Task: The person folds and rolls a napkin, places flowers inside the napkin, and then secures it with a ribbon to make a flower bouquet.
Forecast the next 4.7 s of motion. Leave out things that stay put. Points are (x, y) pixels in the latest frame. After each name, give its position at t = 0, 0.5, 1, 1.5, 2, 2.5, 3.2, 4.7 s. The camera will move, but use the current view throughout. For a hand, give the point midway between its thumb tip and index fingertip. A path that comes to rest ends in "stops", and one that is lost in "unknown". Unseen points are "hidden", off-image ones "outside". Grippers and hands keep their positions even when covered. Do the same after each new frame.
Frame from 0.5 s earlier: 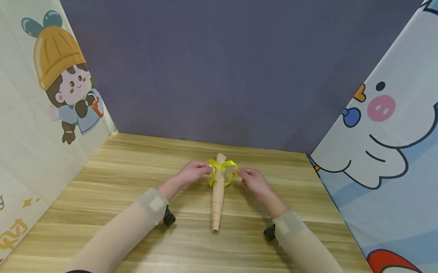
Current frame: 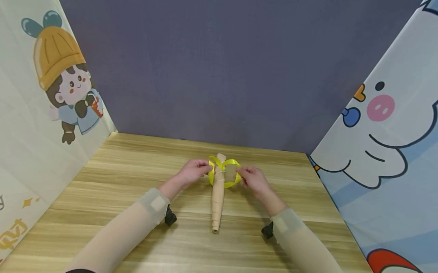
yellow ribbon: (223, 168) (225, 169) (230, 178) (224, 174) (223, 172) stops
left hand: (214, 169) (216, 169) (217, 167) (220, 168) stops
right hand: (240, 171) (243, 170) (236, 168) (227, 163) (222, 161) (220, 159) (227, 164) (229, 161)

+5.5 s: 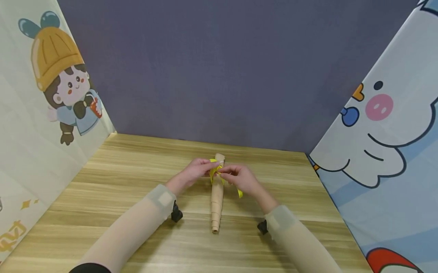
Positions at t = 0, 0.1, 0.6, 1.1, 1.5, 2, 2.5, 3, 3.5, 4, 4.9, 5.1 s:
left hand: (221, 168) (221, 169) (220, 170) (220, 170) (222, 170) (221, 170) (220, 170) (221, 168) (222, 169) (221, 168) (213, 166) (210, 170)
right hand: (221, 174) (221, 176) (226, 171) (222, 169) (222, 170) (222, 170) (222, 169) (227, 169) (224, 168) (224, 171) (231, 170) (234, 171)

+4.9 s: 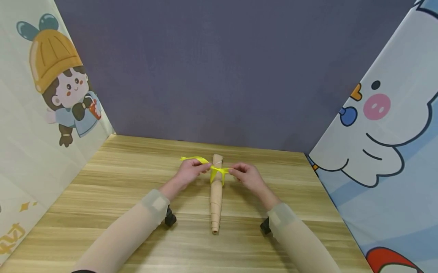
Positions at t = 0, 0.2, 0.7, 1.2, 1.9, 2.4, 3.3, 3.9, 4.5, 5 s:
yellow ribbon: (218, 171) (218, 173) (217, 180) stops
left hand: (212, 167) (209, 171) (203, 176) (198, 177) (198, 175) (211, 178) (211, 180) (211, 180) (209, 182) (206, 183)
right hand: (230, 171) (233, 172) (239, 177) (243, 180) (244, 176) (226, 182) (225, 179) (224, 180) (229, 181) (232, 182)

